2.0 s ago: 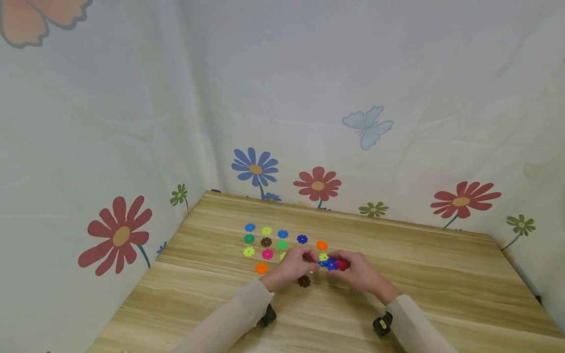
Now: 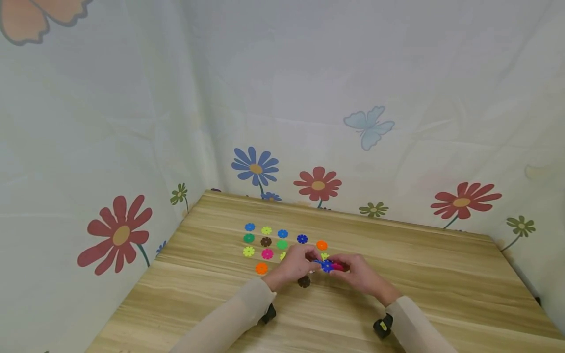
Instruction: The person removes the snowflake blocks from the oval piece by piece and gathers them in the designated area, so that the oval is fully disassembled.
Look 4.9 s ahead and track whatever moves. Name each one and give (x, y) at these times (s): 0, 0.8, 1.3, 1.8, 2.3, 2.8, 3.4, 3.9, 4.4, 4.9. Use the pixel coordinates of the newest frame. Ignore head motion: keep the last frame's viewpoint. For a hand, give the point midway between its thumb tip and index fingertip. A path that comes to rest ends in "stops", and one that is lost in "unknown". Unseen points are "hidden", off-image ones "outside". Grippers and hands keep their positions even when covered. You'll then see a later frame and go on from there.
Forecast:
light blue snowflake block: (320, 262) (316, 262) (310, 259) (316, 268) (320, 274) (321, 279) (323, 278) stops
dark blue snowflake block: (327, 266) (332, 264) (335, 264) (338, 265) (339, 264) (338, 264) (341, 265) (341, 262) (339, 261) (334, 261)
pink snowflake block: (337, 266) (343, 264) (346, 264) (348, 265) (349, 264) (349, 265) (351, 265) (352, 263) (349, 262) (345, 261)
left hand: (315, 262) (313, 259) (308, 255) (310, 266) (314, 272) (316, 277) (318, 276) (320, 275) (319, 265) (323, 257)
right hand: (320, 264) (324, 263) (328, 263) (330, 263) (331, 263) (330, 264) (334, 263) (334, 261) (332, 259) (327, 259)

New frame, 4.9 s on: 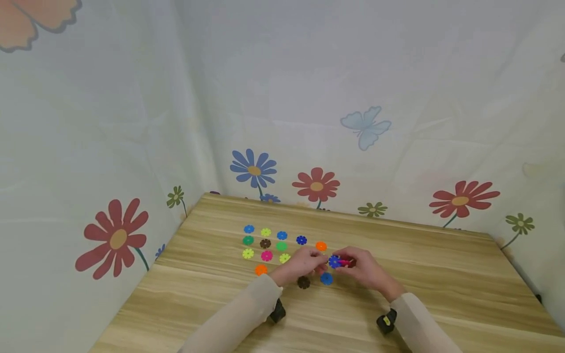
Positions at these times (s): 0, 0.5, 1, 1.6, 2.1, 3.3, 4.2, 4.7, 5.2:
dark blue snowflake block: (334, 262) (332, 260) (328, 261) (326, 262) (326, 261) (303, 253) (295, 265) (292, 280) (290, 289)
left hand: (322, 257) (322, 260) (319, 258) (321, 258) (320, 257) (300, 248) (291, 264) (286, 278) (283, 286)

